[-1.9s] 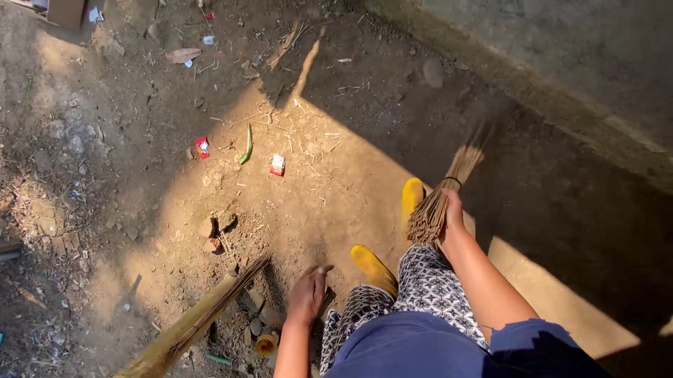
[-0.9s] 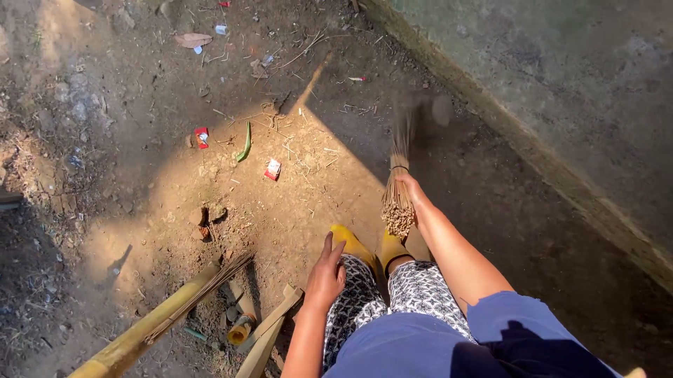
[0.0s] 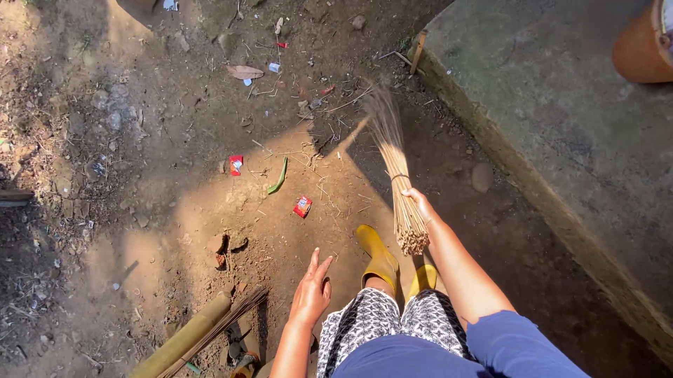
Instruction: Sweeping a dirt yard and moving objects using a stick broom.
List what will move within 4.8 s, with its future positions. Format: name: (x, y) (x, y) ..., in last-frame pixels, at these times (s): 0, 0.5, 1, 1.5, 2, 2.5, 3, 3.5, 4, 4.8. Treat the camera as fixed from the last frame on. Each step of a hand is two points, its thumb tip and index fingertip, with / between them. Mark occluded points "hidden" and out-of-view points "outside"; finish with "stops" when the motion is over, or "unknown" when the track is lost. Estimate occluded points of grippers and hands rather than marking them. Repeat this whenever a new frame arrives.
stick broom: (399, 175) (371, 157) (391, 81) (388, 21) (340, 52) (325, 25) (302, 18) (357, 150) (357, 144) (359, 198)
left hand: (327, 284)/(330, 258) (317, 268)/(318, 243) (357, 194)/(354, 174) (360, 151)/(356, 131) (299, 136)/(296, 118) (281, 144)/(277, 130) (338, 122)/(324, 115) (409, 168)/(389, 168) (448, 218)/(428, 220) (450, 250)/(429, 250)
right hand: (403, 193)/(394, 204) (380, 168)/(370, 183) (395, 90)/(388, 101) (392, 33)/(388, 53) (342, 49)/(334, 64) (319, 30)/(316, 52) (316, 17)/(323, 34) (381, 138)/(363, 136) (389, 136)/(366, 139) (381, 192)/(359, 189)

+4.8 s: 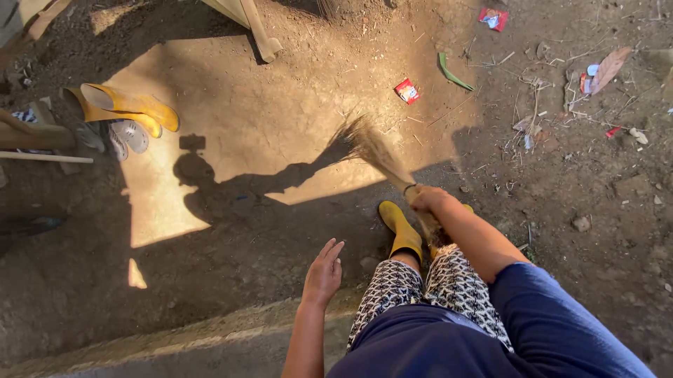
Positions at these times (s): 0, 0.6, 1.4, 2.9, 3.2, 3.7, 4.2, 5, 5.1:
stick broom: (402, 182) (414, 134) (515, 24) outside outside outside outside outside outside
red and white wrapper: (407, 91) (407, 91) (656, 4) stops
long green leaf: (451, 73) (451, 73) outside outside stops
left hand: (336, 261)/(340, 243) (345, 202)/(350, 183) (394, 85)/(400, 67) outside outside outside outside outside outside
right hand: (401, 207)/(410, 182) (425, 164)/(431, 137) (510, 61)/(523, 34) outside outside outside outside outside outside

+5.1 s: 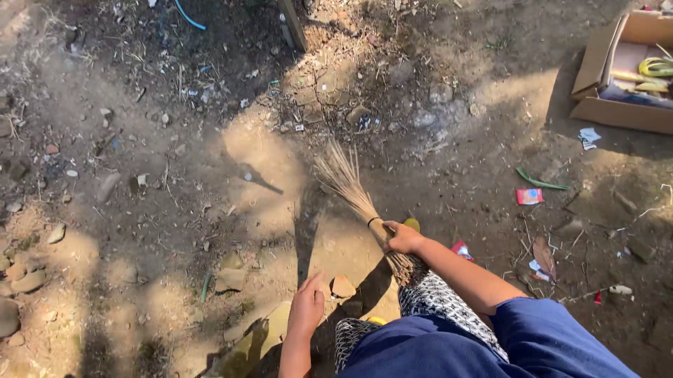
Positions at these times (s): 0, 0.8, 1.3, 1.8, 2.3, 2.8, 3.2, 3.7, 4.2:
stick broom: (370, 215) (497, 178) (451, 103) (532, 149) (562, 117) (643, 117) (647, 143) (579, 134) (630, 130)
left hand: (318, 287)/(320, 270) (360, 161)/(368, 150) (369, 66)/(385, 57) (397, 57)/(413, 55) (501, 35)/(519, 34) (547, 51)/(564, 53) (559, 35)/(578, 41) outside/(607, 11) (618, 109)/(601, 125)
right hand: (384, 247)/(385, 221) (486, 200)/(502, 201) (440, 124)/(451, 130) (500, 156)/(508, 171) (543, 131)/(544, 142) (618, 132)/(616, 143) (615, 139)/(609, 154) (554, 127)/(552, 146) (582, 120)/(575, 144)

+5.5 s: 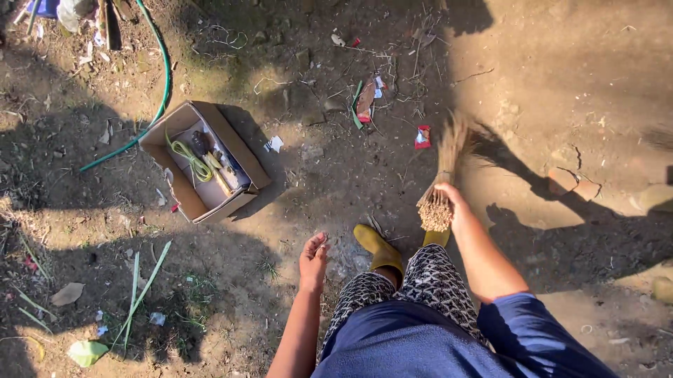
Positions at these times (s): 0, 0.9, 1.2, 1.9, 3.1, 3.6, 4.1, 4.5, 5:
stick broom: (445, 175) outside (448, 16) (484, 56) (309, 191) (364, 134) (258, 157) (290, 126) (239, 103)
red and white wrapper: (423, 136) (423, 136) (423, 136) (423, 136) (423, 136) (340, 93) (330, 100) stops
white paper scrap: (273, 144) (273, 144) (273, 144) (273, 144) (273, 144) (273, 144) (273, 144) (283, 134) (295, 120)
left hand: (324, 245)/(322, 233) (338, 172)/(337, 164) (369, 148)/(368, 141) (347, 160)/(347, 153) (277, 266)/(275, 257) (290, 240)/(287, 231) (241, 225)/(240, 216) (211, 215)/(210, 206) (207, 211)/(207, 203)
right hand: (438, 184)/(432, 190) outside (451, 33)/(462, 22) (481, 73)/(479, 80) (341, 203)/(330, 192) (395, 163)/(381, 136) (288, 174)/(277, 161) (307, 146)/(303, 131) (256, 126)/(251, 107)

